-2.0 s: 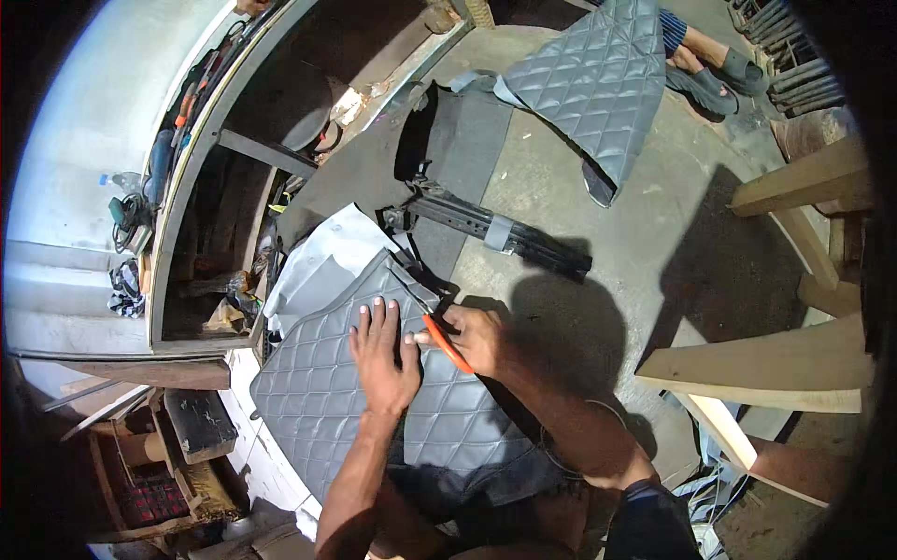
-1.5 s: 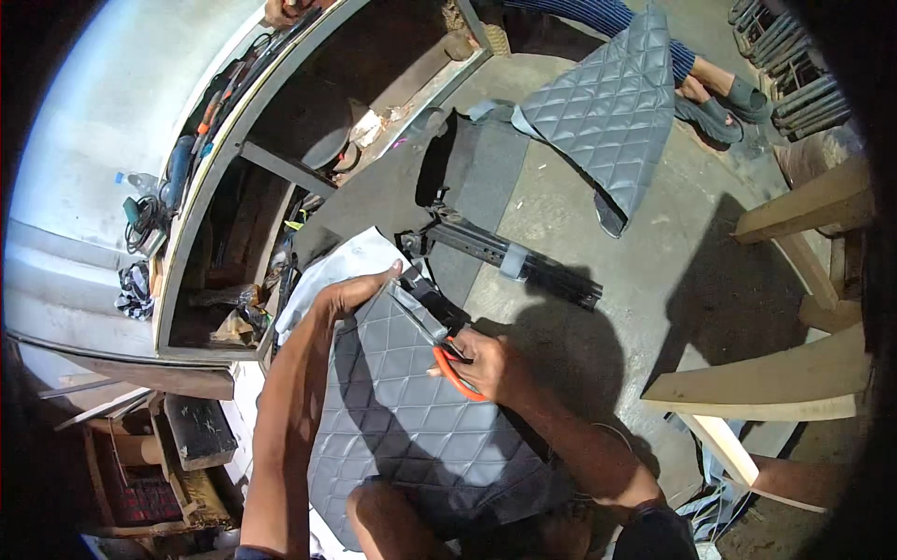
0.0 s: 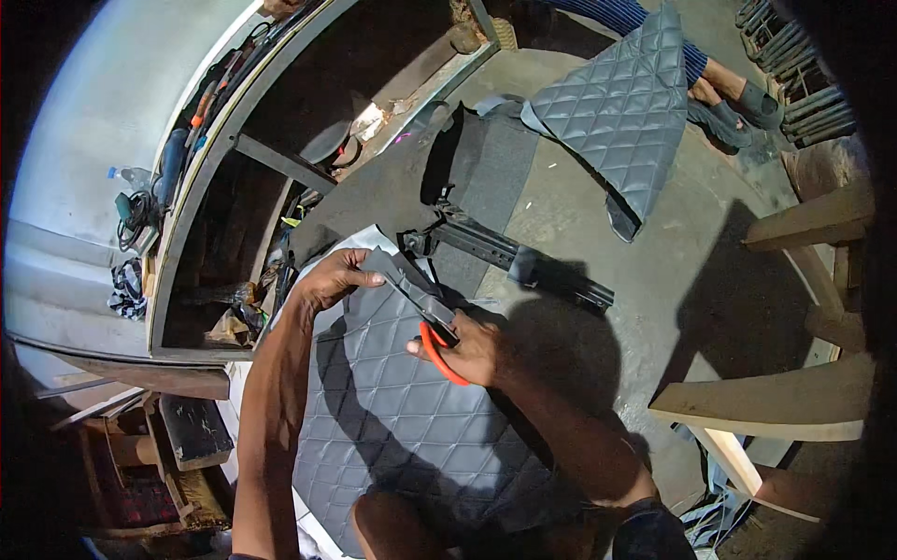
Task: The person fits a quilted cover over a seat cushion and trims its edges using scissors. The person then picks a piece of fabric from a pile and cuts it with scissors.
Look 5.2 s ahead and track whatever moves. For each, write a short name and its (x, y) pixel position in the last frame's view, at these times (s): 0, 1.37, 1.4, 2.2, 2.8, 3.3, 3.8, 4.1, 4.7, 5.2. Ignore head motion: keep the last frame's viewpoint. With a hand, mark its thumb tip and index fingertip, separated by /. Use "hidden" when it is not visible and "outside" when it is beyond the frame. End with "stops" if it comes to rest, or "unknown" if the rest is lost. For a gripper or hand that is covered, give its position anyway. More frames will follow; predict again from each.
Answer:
orange-handled scissors: (432, 336) (432, 333) (428, 331) (483, 305) (573, 316) stops
grey quilted seat cover: (399, 406) (395, 406) (393, 406) (401, 401) (421, 415) (409, 425) (407, 423) (418, 422) (416, 421) (401, 425)
narrow white and grey fabric strip: (413, 284) (413, 284) (413, 284) (413, 284) (503, 268) (510, 211) (557, 219) stops
left hand: (382, 285)/(389, 268) (374, 268)/(372, 269) (373, 268)/(371, 269) (383, 264)/(381, 263) (375, 279)/(369, 317) (363, 282)/(353, 316) (365, 276)/(351, 304) (368, 274)/(360, 304) (370, 270)/(356, 284) (386, 275)/(385, 299)
right hand: (414, 349)/(453, 337) (416, 350)/(444, 339) (413, 348)/(441, 336) (485, 332)/(509, 307) (479, 337)/(492, 315) (502, 278)/(514, 264) (509, 509)/(541, 478) (484, 480)/(510, 456) (499, 473)/(518, 445) (518, 459)/(540, 438)

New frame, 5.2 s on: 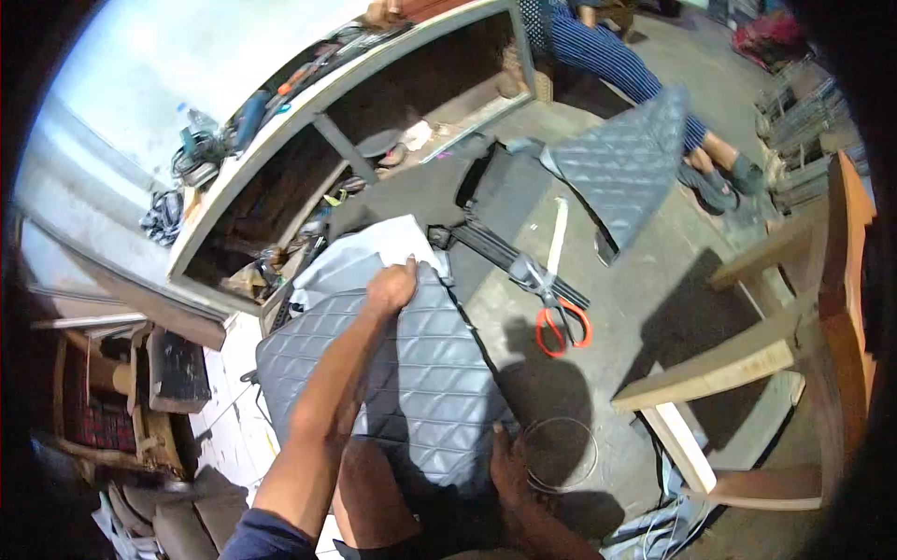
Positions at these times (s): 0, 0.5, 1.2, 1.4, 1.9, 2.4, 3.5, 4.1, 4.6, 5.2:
grey quilted seat cover: (399, 385) (394, 392) (395, 382) (363, 378) (332, 402) (351, 401) (282, 426) stops
light grey fabric sheet with white backing: (364, 256) (364, 256) (364, 256) (364, 256) (364, 256) (364, 256) (354, 297) (396, 455) (422, 488) outside
left hand: (418, 258)/(409, 281) (305, 363)/(286, 352) (273, 412)/(303, 412) (243, 416)/(269, 412) (234, 436)/(254, 432) (259, 445)/(270, 445) (254, 496)/(254, 484) outside/(497, 553) (456, 536)/(469, 525) (477, 535)/(498, 521)
right hand: (496, 430)/(516, 426) (487, 396)/(522, 359) (479, 351)/(524, 340) (431, 350)/(480, 341) (353, 391)/(398, 383) (427, 441)/(451, 429) (435, 361)/(437, 357) outside outside outside

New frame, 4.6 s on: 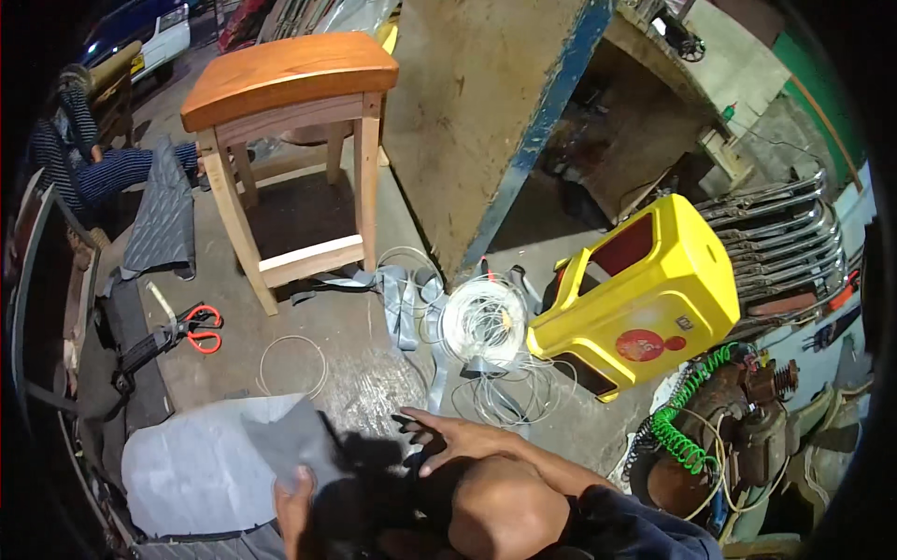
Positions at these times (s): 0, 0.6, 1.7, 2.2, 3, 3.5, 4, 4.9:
light grey fabric sheet with white backing: (231, 465) (416, 393) (303, 492) (262, 525) outside hidden hidden hidden
left hand: (307, 465)/(313, 457) (312, 447)/(318, 432) (354, 463)/(334, 462) (345, 472)/(336, 469) (224, 472)/(195, 452) (399, 550)/outside outside outside
right hand: (424, 474)/(400, 410) (450, 429)/(431, 410) (475, 367)/(470, 356) (408, 408)/(372, 389) (239, 427)/(218, 412) (123, 476)/(102, 470) outside outside

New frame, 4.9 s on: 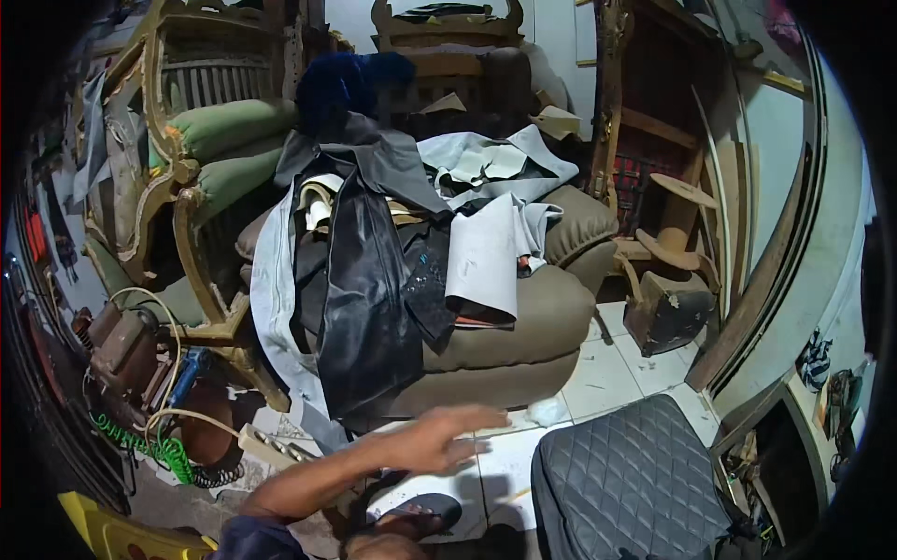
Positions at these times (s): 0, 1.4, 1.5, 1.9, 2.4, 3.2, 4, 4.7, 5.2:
black fabric piece with white backing: hidden hidden hidden hidden hidden (448, 130) (589, 178) (855, 219) hidden
large dark grey vinyl sheet: (367, 161) (367, 161) (367, 161) (367, 161) (367, 161) (343, 150) (349, 159) hidden hidden
left hand: (480, 449)/(507, 421) (504, 284)/(523, 269) (501, 288)/(515, 278) (460, 219)/(461, 207) (448, 217)/(457, 206) (364, 195)/(364, 203) (365, 204)/(357, 206) (437, 213)/(425, 202) (468, 230)/(457, 200)
right hand: outside/(652, 558) (473, 194)/(479, 189) (472, 187)/(479, 178) (478, 156)/(479, 148) (467, 120)/(467, 122) (442, 155)/(449, 156) (636, 106)/(640, 113) unknown

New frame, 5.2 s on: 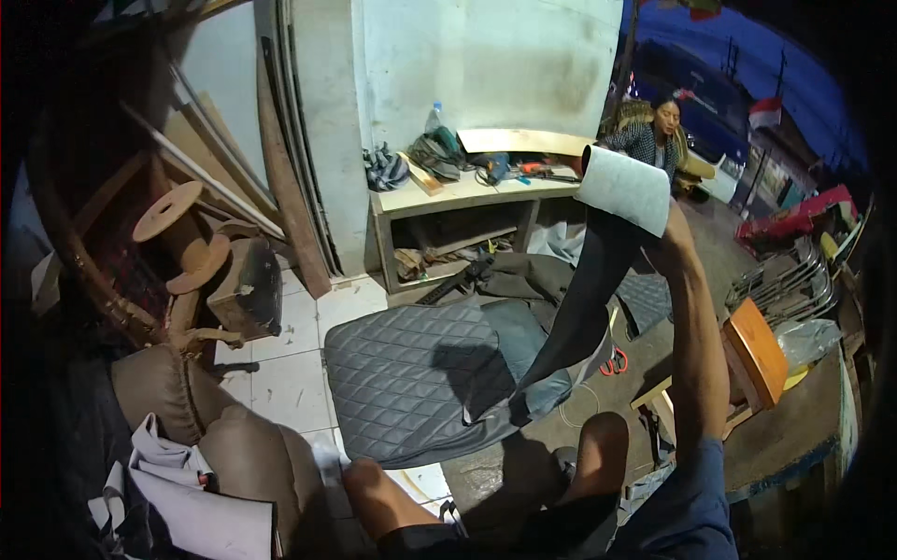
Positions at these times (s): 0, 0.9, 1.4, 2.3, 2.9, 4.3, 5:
orange-handled scissors: (614, 358) (614, 358) (614, 358) (614, 358) (614, 358) (600, 358) (568, 443)
black fabric piece with white backing: (596, 273) (550, 368) (496, 373) (492, 370) (489, 371) (537, 383) (539, 388)
left hand: (159, 526)/(127, 527) (559, 429)/(552, 434) (514, 427)/(512, 437) (510, 426)/(508, 429) (505, 426)/(504, 430) (552, 420)/(552, 423) (550, 420)/(552, 426)
right hand: (627, 213)/(623, 188) (557, 316)/(549, 312) (469, 305)/(464, 307) (464, 299)/(460, 301) (464, 298)/(459, 300) (598, 369)/(605, 355) (559, 459)/(558, 453)

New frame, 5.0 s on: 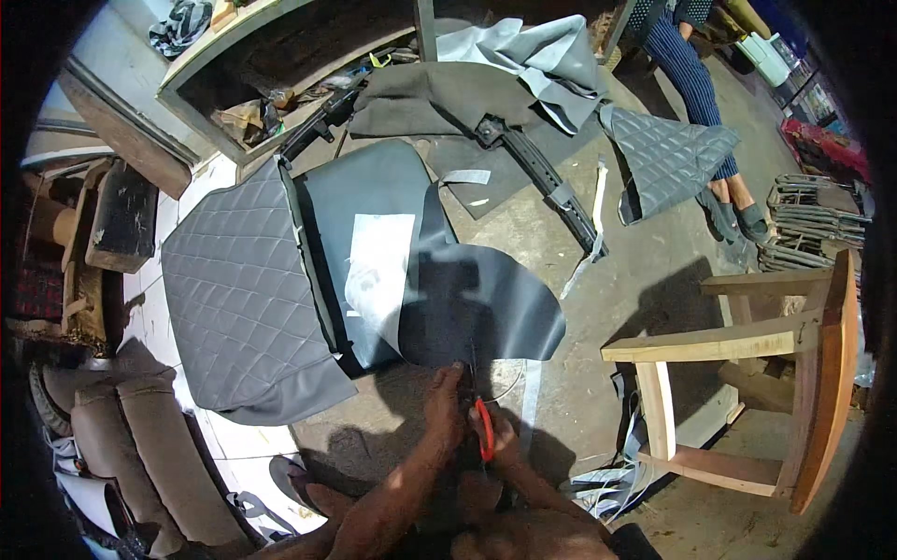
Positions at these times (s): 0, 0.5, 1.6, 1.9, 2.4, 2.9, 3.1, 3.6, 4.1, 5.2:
orange-handled scissors: (479, 413) (472, 405) (472, 430) (470, 433) (462, 431) (448, 424) (447, 425) (459, 425) (562, 362) (553, 324)
grey quilted seat cover: (249, 297) (249, 297) (249, 297) (249, 297) (249, 297) (249, 297) (249, 297) (249, 297) (249, 297) (217, 326)
black fabric piece with white backing: (448, 301) (444, 305) (399, 324) (400, 325) (401, 324) (396, 326) (398, 326) (406, 332) (439, 359) (422, 286)
left hand: (456, 366)/(464, 371) (454, 377)/(460, 379) (411, 388)/(401, 371) (412, 391)/(401, 378) (412, 397)/(401, 381) (411, 404)/(400, 384) (412, 406)/(401, 385) (425, 410)/(417, 392) (453, 433)/(449, 411) (220, 434)/(227, 426)
right hand: (468, 426)/(471, 414) (466, 408)/(468, 395) (470, 444)/(480, 424) (472, 446)/(477, 433) (459, 444)/(467, 432) (448, 434)/(457, 420) (444, 437)/(454, 419) (458, 433)/(467, 422) (557, 359)/(564, 359) (434, 318)/(425, 301)

